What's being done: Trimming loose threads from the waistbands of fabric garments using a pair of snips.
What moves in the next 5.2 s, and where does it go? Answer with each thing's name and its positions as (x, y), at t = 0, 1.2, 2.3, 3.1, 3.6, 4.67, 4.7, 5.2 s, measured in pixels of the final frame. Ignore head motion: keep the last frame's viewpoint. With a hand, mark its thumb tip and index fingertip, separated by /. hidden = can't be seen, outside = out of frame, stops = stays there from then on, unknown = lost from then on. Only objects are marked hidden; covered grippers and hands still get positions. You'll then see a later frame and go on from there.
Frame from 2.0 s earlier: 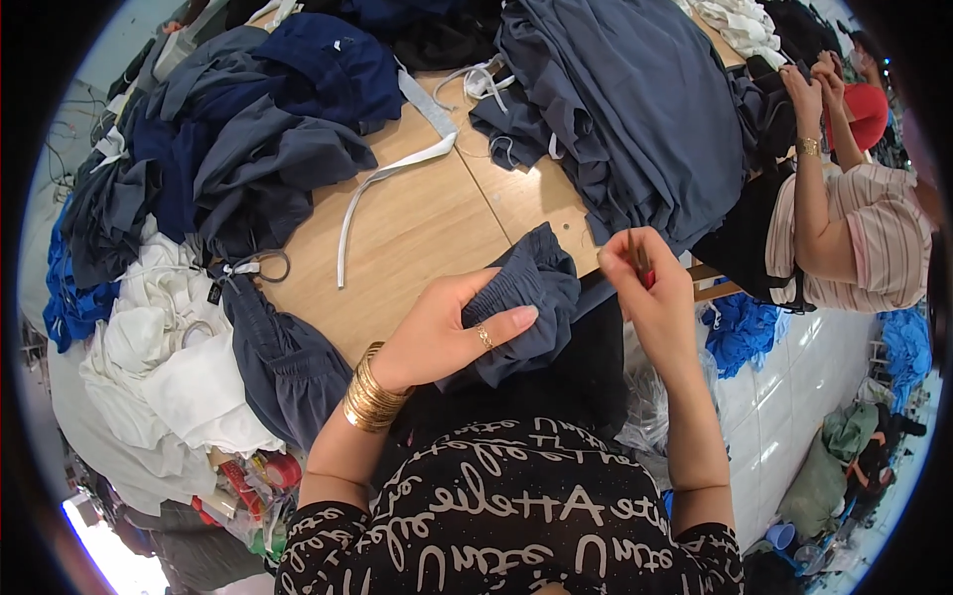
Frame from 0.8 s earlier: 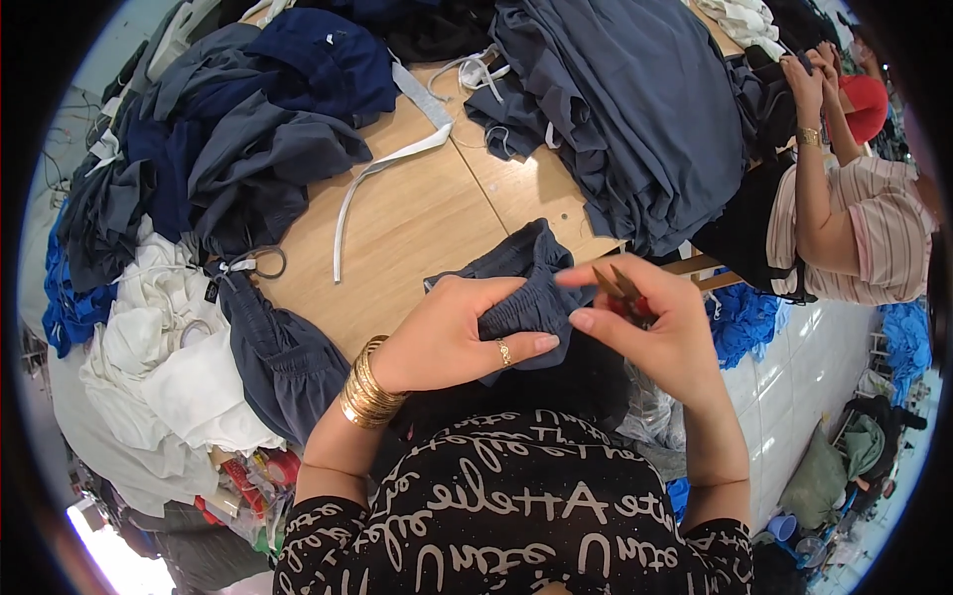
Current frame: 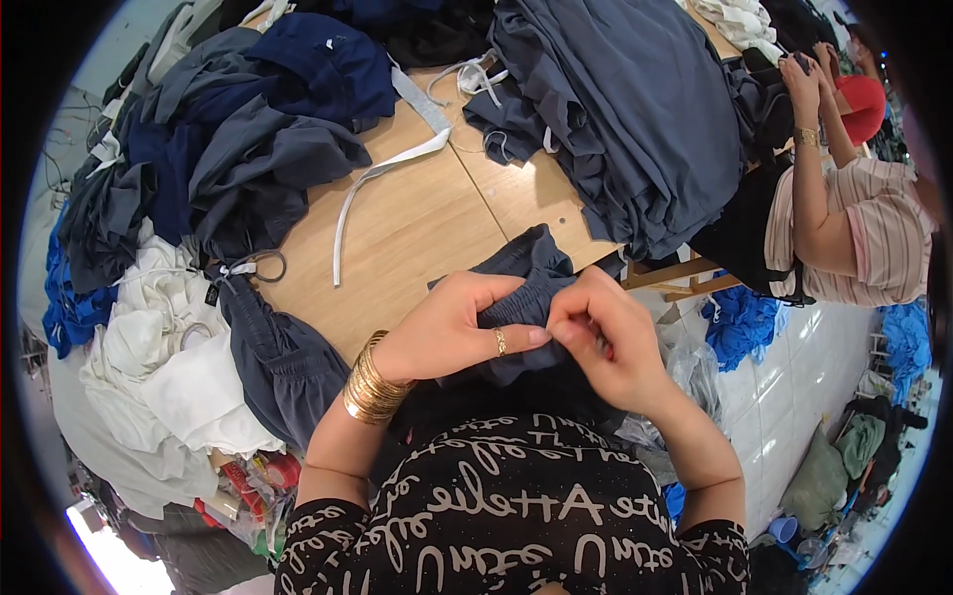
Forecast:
grey garment with elastic waistband: (524, 295) (511, 321) (511, 324) (511, 327) (521, 323) stops
red-handled thread snips: (599, 339) (576, 334) (558, 326) (563, 331) (580, 320) (589, 309) (591, 305) (593, 296)
left hand: (541, 338)/(540, 319) (509, 313)/(493, 297) (518, 317)/(504, 305) (521, 318)/(509, 309) (522, 315)/(514, 305) (519, 314)/(510, 297) (519, 311)/(511, 294) (504, 304)/(514, 284)
right hand: (568, 331)/(565, 318) (550, 336)/(544, 360) (539, 323)/(525, 363) (541, 324)/(532, 371) (569, 307)/(545, 348) (549, 303)/(550, 275) (546, 299)/(551, 277) (549, 303)/(558, 297)

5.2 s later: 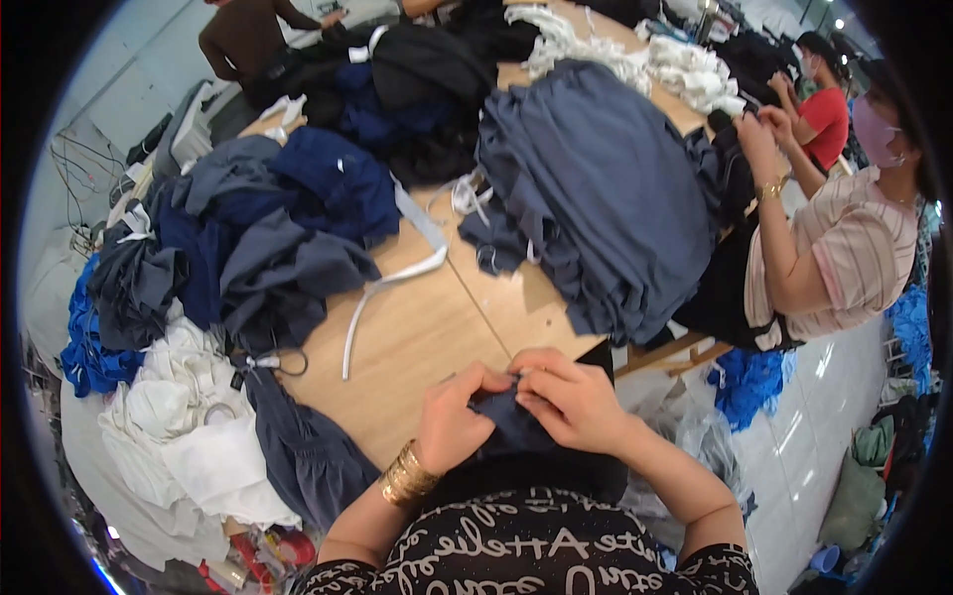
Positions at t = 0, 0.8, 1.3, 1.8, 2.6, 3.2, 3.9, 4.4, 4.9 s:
grey garment with elastic waistband: (511, 416) (493, 403) (499, 423) (505, 410) (529, 392) (521, 401) (527, 395) stops
red-handled thread snips: (561, 388) (562, 375) (520, 388) (543, 340) (626, 323) (561, 417) (563, 416) (591, 373) (601, 381)
left hand: (494, 401)/(500, 383) (483, 363)/(464, 359) (489, 381)/(489, 360) (491, 360)/(483, 351) (514, 392)/(520, 392) (530, 384)/(526, 394) (533, 385)/(519, 394) (532, 380)/(526, 390) (528, 377)/(524, 389)
right hand: (528, 397)/(534, 392) (529, 370)/(519, 343) (524, 385)/(517, 377) (518, 364)/(514, 368) (587, 338)/(589, 328) (549, 425)/(560, 434) (552, 423)/(561, 430) (566, 384)/(562, 388) (575, 375)/(581, 369)

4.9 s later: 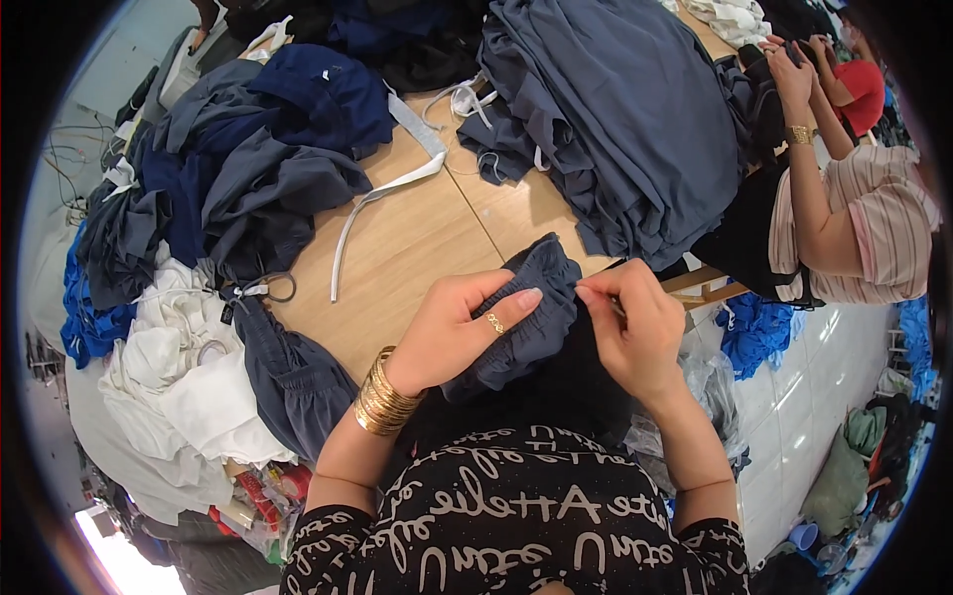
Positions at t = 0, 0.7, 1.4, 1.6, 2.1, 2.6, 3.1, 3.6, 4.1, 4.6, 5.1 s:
grey garment with elastic waistband: (529, 317) (526, 307) (495, 322) (500, 322) (490, 335) (489, 335) (498, 335) (486, 336) (499, 340) (485, 326) (481, 329)
red-handled thread snips: (616, 308) (589, 334) (649, 271) (592, 297) (565, 309) (536, 321) (563, 332) (585, 314) (554, 331) (576, 336) (597, 341)
left hand: (531, 297)/(527, 311) (540, 334)/(525, 318) (469, 335)/(479, 307) (499, 364)/(499, 326) (478, 319)/(467, 304) (490, 329)/(473, 315) (489, 326)/(470, 314) (464, 306)/(439, 295) (490, 318)/(468, 305) (450, 283)/(430, 279) (444, 300)/(464, 274)
right hand: (586, 298)/(593, 292) (569, 329)/(573, 324) (617, 279)/(621, 276) (552, 318)/(540, 278) (544, 331)/(534, 332) (530, 328)/(519, 355) (546, 325)/(540, 308) (530, 316)/(533, 300) (537, 318)/(534, 300) (556, 298)/(563, 299) (560, 336)/(565, 317)

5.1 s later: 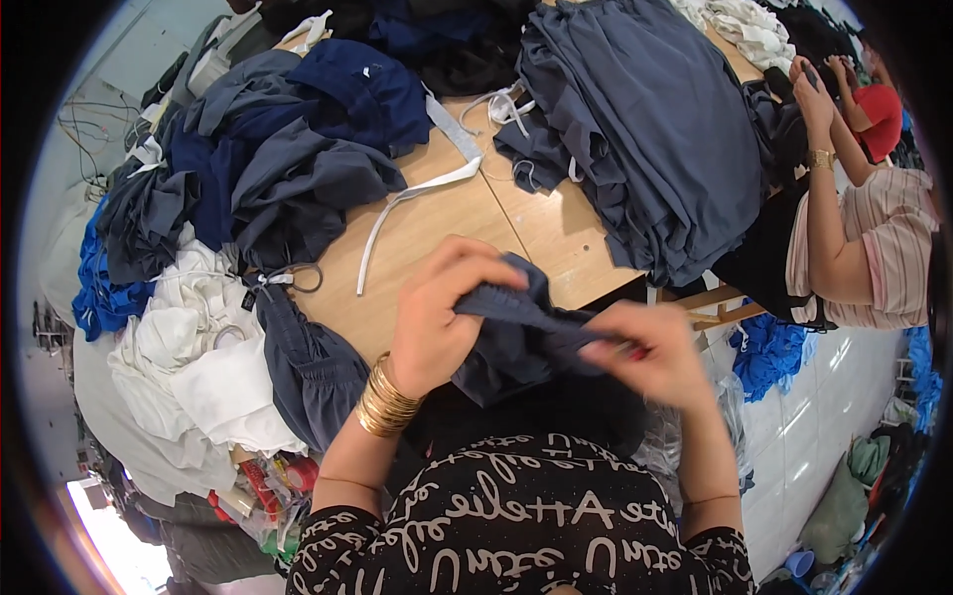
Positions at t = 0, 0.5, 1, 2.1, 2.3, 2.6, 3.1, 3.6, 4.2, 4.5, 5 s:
grey garment with elastic waistband: (518, 330) (558, 341) (555, 335) (553, 331) (555, 331) (557, 330) (560, 326) (559, 327) (562, 323) (565, 319) (564, 331)
red-handled thread snips: (628, 350) (640, 276) (599, 368) (597, 371) (598, 370) (602, 372) (606, 369) (606, 364) (613, 360) (612, 355) (615, 384)
left hand: (483, 300)/(506, 275) (550, 328)/(556, 331) (566, 326)/(566, 340) (571, 334)/(557, 351) (572, 335)/(555, 350) (574, 334)/(556, 352) (575, 329)/(563, 347) (571, 321)/(568, 339) (577, 328)/(560, 342) (580, 326)/(559, 343) (580, 376)/(579, 345)
right hand: (593, 343)/(599, 325) (632, 272)/(636, 248) (582, 378)/(584, 393) (589, 383)/(584, 400) (588, 384)/(590, 400) (590, 382)/(594, 400) (591, 376)/(597, 393) (588, 371)/(592, 388) (584, 373)/(593, 391) (588, 367)/(600, 379) (601, 343)/(602, 387)

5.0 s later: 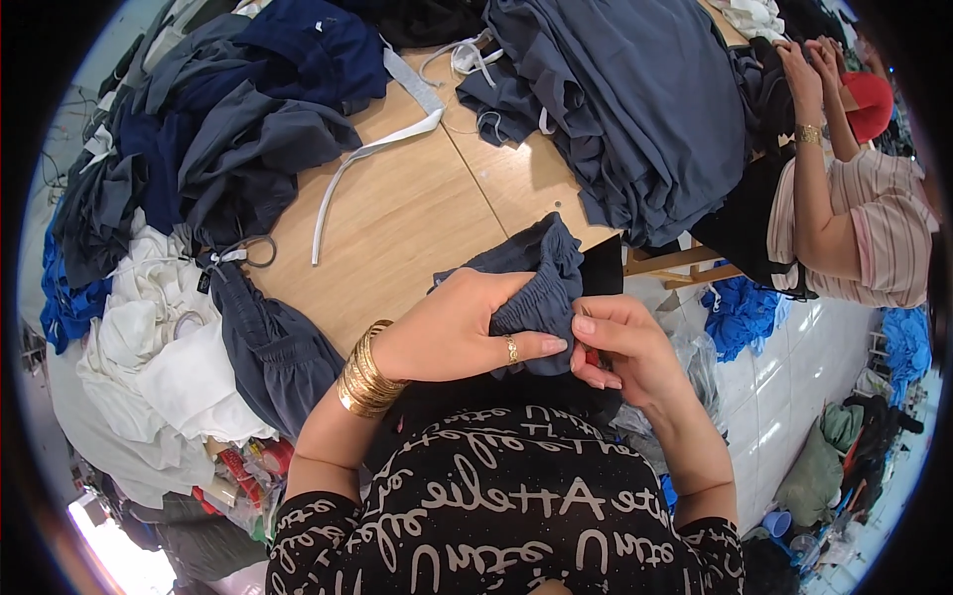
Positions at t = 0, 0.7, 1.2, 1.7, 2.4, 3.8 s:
red-handled thread snips: (594, 356) (617, 355) (638, 304) (600, 338) (602, 331) (617, 347)
left hand: (555, 347)/(552, 311) (557, 347)/(558, 303) (545, 341)/(540, 309) (548, 344)/(548, 307) (553, 343)/(546, 310) (536, 338)/(529, 317)
right hand: (578, 311)/(580, 358) (573, 327)/(584, 317) (590, 304)/(605, 289) (582, 337)/(595, 331) (579, 330)/(589, 323) (561, 347)/(577, 347)

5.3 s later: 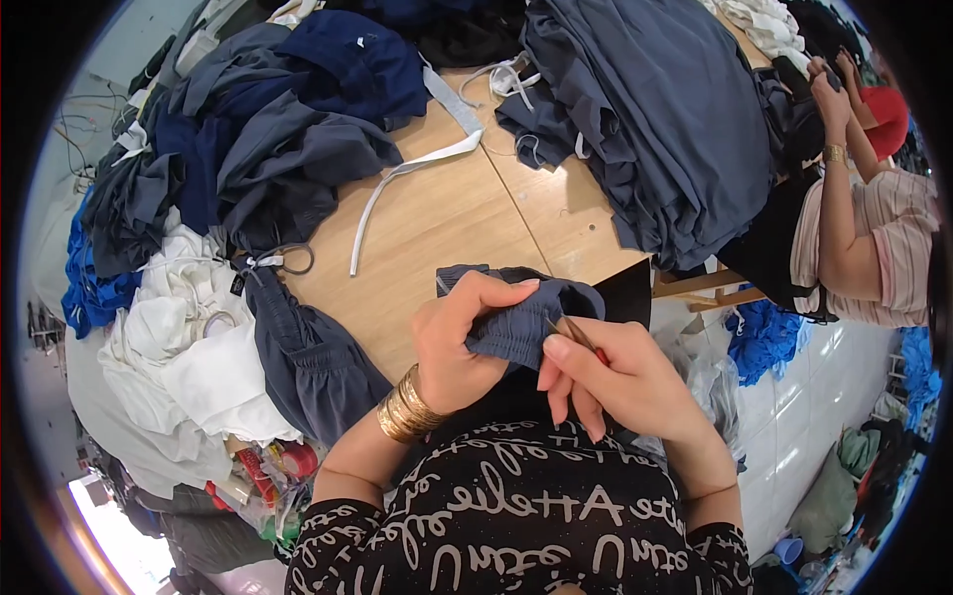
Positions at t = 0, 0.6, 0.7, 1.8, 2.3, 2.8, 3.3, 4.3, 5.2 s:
grey garment with elastic waistband: (521, 320) (522, 326) (529, 329) (528, 332) (532, 326) (540, 326) (536, 317) (564, 312) (563, 307)
red-handled thread snips: (581, 341) (581, 328) (632, 305) (609, 333) (632, 324) (684, 276) (650, 345) (618, 364) (612, 350)
left hand: (531, 322)/(523, 284) (534, 326)/(529, 290) (538, 334)/(531, 297) (541, 321)/(524, 290) (540, 315)/(521, 291) (531, 307)/(517, 287) (521, 308)/(530, 280) (579, 324)/(552, 331) (576, 316)/(552, 328)
right hand: (559, 339)/(559, 377) (554, 328)/(554, 378) (579, 294)/(573, 301) (560, 319)/(561, 292) (583, 300)/(595, 282) (633, 269)/(624, 278) (604, 349)/(617, 334) (600, 373)/(603, 383) (595, 359)/(605, 368)

